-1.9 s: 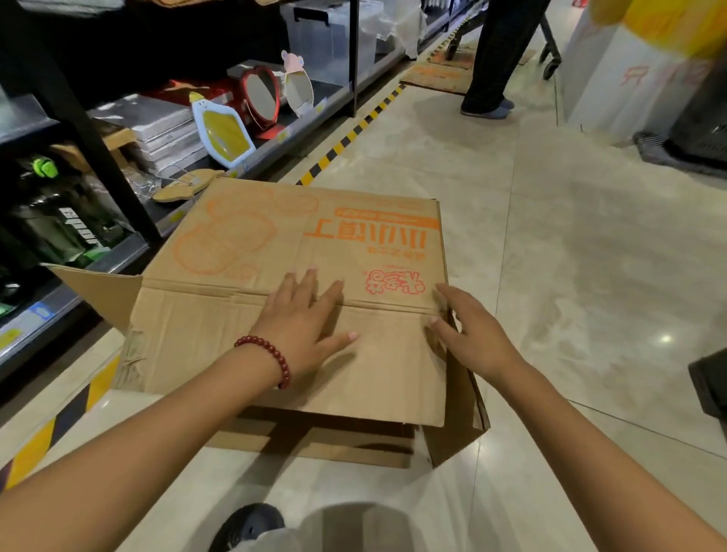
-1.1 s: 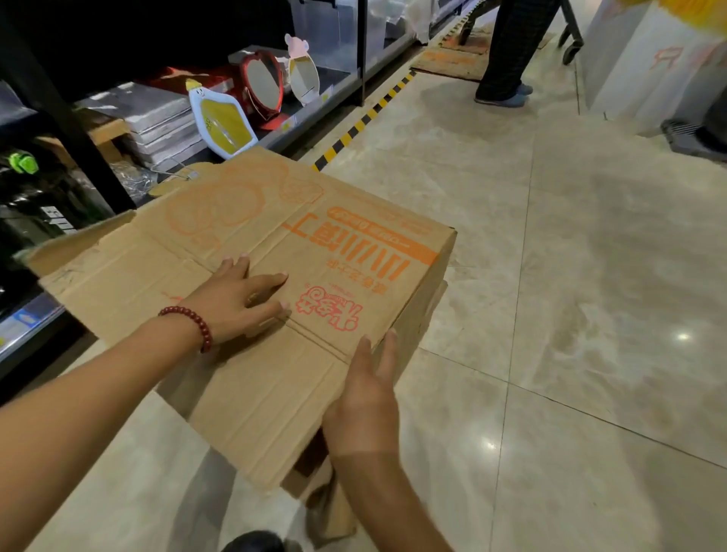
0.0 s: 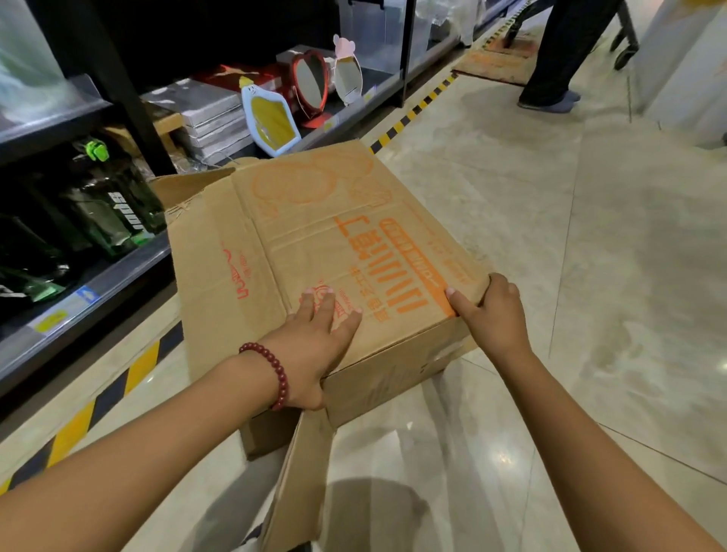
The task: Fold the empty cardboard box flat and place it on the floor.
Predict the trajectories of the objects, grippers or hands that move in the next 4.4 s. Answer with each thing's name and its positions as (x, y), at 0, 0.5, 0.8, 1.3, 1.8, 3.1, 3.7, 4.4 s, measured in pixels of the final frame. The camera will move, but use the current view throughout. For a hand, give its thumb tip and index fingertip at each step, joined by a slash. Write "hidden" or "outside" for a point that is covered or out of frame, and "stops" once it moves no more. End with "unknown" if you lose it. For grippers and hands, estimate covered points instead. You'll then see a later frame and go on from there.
brown cardboard box with orange print: (329, 290) (404, 293) (398, 287) (350, 293) (372, 302) (342, 302) (349, 282) (357, 277)
left hand: (324, 394)/(359, 304) (341, 387)/(408, 319) (327, 330)/(399, 294) (321, 392)/(377, 296) (356, 346)/(338, 232) (373, 323)/(392, 299) (366, 339)/(330, 236) (439, 318)/(468, 255)
right hand: (448, 284)/(477, 280) (517, 342)/(570, 341) (502, 323)/(531, 335) (382, 374)/(385, 372) (535, 397)/(509, 403) (415, 369)/(411, 460) (463, 237)/(482, 243) (542, 226)/(530, 232)

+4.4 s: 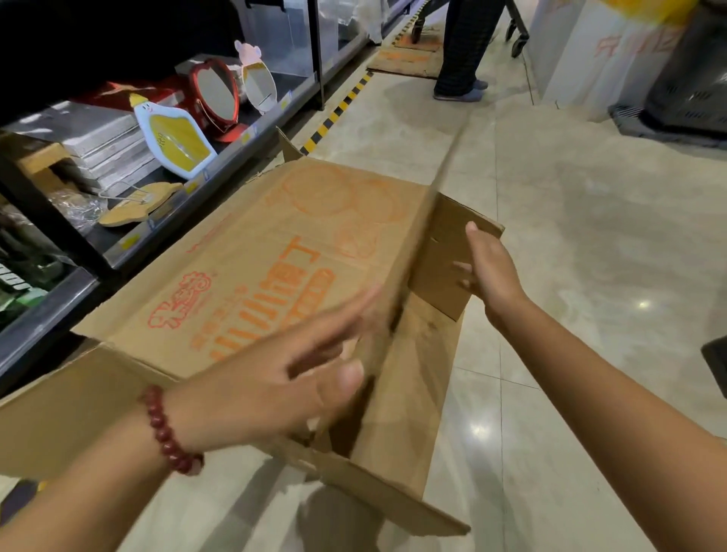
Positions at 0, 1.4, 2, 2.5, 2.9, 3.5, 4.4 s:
brown cardboard box with orange print: (284, 313) (347, 328) (350, 330) (409, 385) (425, 392) (415, 349) hidden
left hand: (360, 376)/(392, 279) (324, 396)/(322, 363) (311, 425)/(307, 380) (308, 441)/(285, 416) (302, 455)/(268, 453) (263, 384)/(246, 367) unknown
right hand: (469, 221)/(460, 227) (408, 429)/(429, 413) (425, 436)/(448, 441) (557, 491)/(575, 490) (586, 501)/(604, 497) (607, 464)/(633, 475) unknown

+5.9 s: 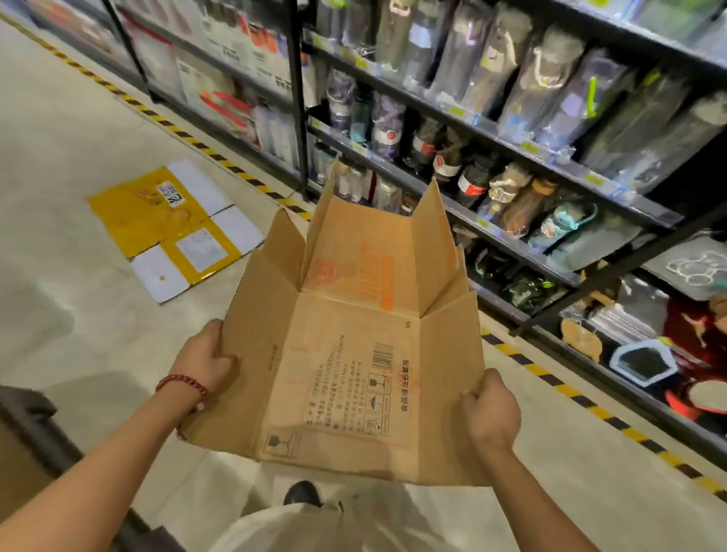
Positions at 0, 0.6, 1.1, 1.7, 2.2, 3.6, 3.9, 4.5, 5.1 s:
brown cardboard box with orange print: (352, 330) (233, 227) (164, 174) (94, 124) (127, 161) (172, 226) (180, 232) (180, 230) (164, 203)
left hand: (238, 350)/(231, 333) (137, 302)/(119, 294) (93, 248)/(77, 245) (36, 178)/(19, 172) (91, 212)/(78, 209) (142, 279)/(131, 284) (151, 280)/(140, 291) (150, 272)/(147, 283) (133, 242)/(124, 245)
right hand: (474, 389)/(479, 392) (348, 220)/(354, 215) (267, 158)/(271, 154) (190, 118)/(189, 112) (198, 151)/(200, 148) (232, 217)/(241, 217) (242, 225)/(247, 223) (237, 225)/(244, 222) (226, 188)/(227, 186)

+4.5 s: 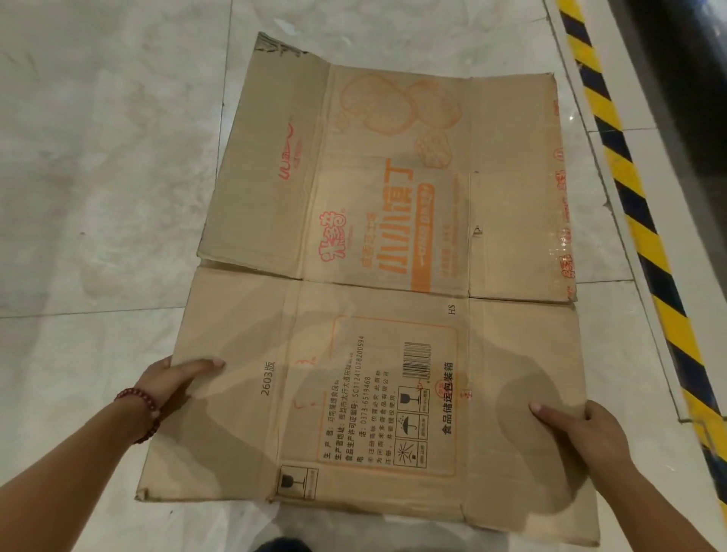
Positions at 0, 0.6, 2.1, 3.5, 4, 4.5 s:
brown cardboard box with orange print: (384, 296) (397, 313) hidden hidden hidden outside
left hand: (228, 373)/(215, 371) (96, 464)/(65, 436) unknown
right hand: (528, 404)/(551, 408) outside unknown

